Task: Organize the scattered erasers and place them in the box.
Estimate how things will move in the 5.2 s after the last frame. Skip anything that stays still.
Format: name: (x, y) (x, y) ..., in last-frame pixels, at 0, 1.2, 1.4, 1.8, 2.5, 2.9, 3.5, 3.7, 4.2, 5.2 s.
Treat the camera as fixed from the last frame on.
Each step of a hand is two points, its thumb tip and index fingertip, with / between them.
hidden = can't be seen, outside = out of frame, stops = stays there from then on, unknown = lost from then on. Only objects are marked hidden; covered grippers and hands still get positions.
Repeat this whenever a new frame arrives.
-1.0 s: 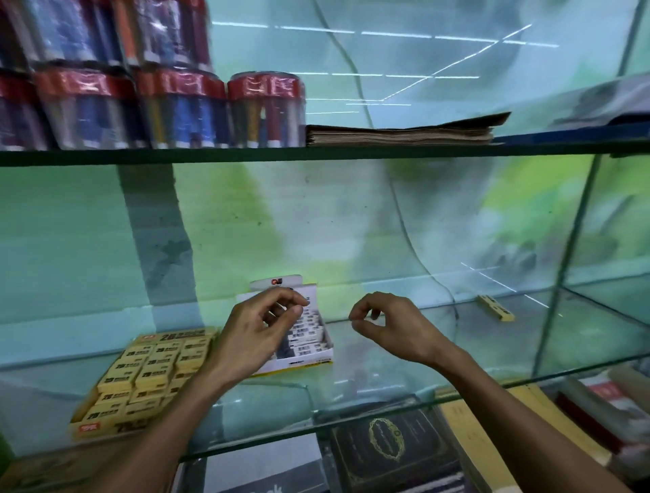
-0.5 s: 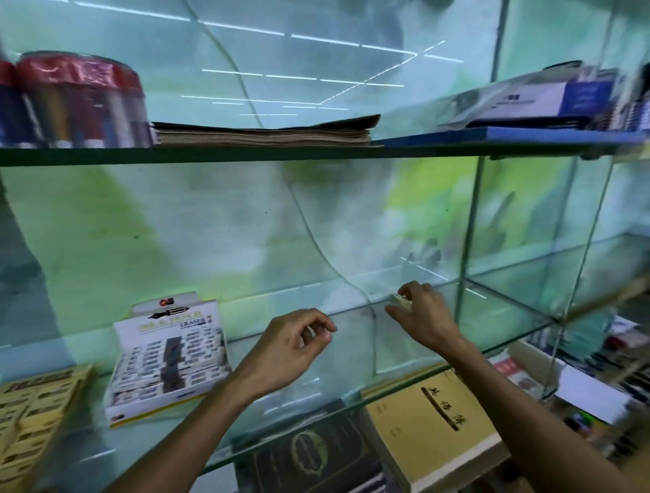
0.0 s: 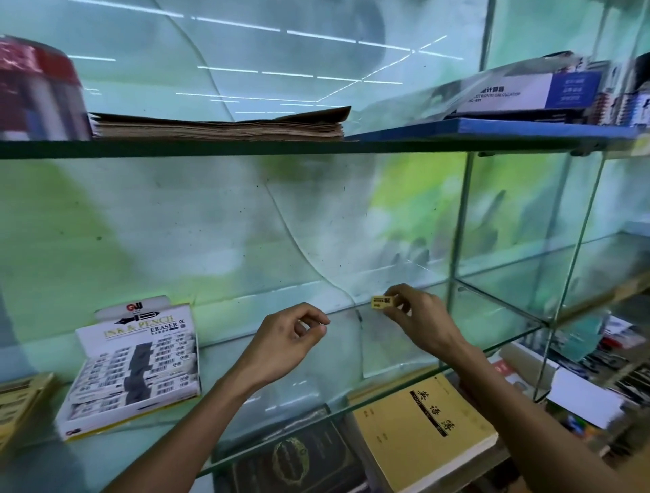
small yellow eraser: (382, 302) (152, 321) (51, 346) outside hidden hidden hidden hidden hidden hidden
small yellow eraser: (381, 305) (381, 305) (381, 305) (381, 305) (381, 305) (381, 305) (383, 300) (378, 302) (280, 312) (202, 322)
left hand: (323, 325)/(329, 324) (124, 317)/(126, 317) (34, 331)/(43, 330) outside outside (141, 336)/(144, 334) (291, 337)/(296, 339) (286, 329)/(290, 330) (252, 314)/(252, 309) (198, 320)/(187, 315)
right hand: (385, 309)/(387, 297) (191, 316)/(187, 300) (111, 350)/(112, 322) outside (37, 397)/(40, 381) (232, 343)/(230, 344) (372, 301)/(395, 309) (376, 304)/(395, 316) (287, 321)/(279, 304) (216, 337)/(214, 320)

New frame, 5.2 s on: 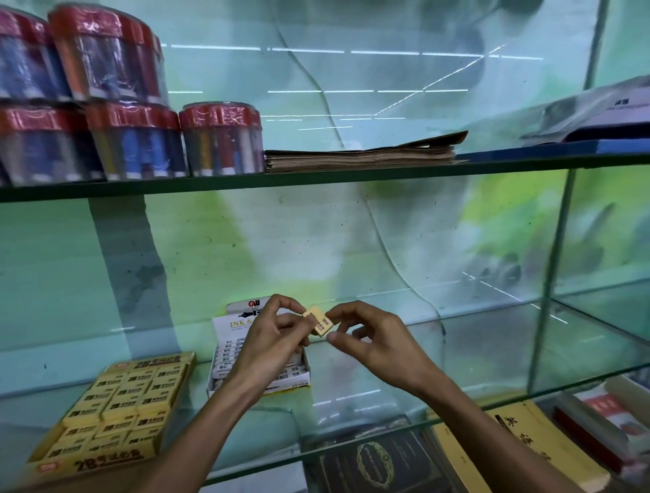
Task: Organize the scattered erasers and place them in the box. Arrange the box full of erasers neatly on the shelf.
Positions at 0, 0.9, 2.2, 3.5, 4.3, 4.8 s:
small yellow eraser: (318, 320) (213, 359) hidden hidden hidden hidden
yellow 2B eraser box: (120, 410) (120, 410) (120, 410) (125, 410) (104, 416) (104, 416)
white ink & pencil eraser box: (244, 351) (244, 351) (244, 351) (244, 351) (258, 353) (256, 353)
left hand: (313, 318)/(304, 313) (161, 313)/(167, 317) (42, 384)/(49, 381) (78, 427)/(74, 406) (233, 365)/(218, 344) (231, 376)/(220, 337)
right hand: (331, 334)/(328, 319) (227, 366)/(224, 352) (117, 406)/(153, 371) (122, 401)/(172, 364) (293, 329)/(296, 363) (273, 369)/(289, 353)

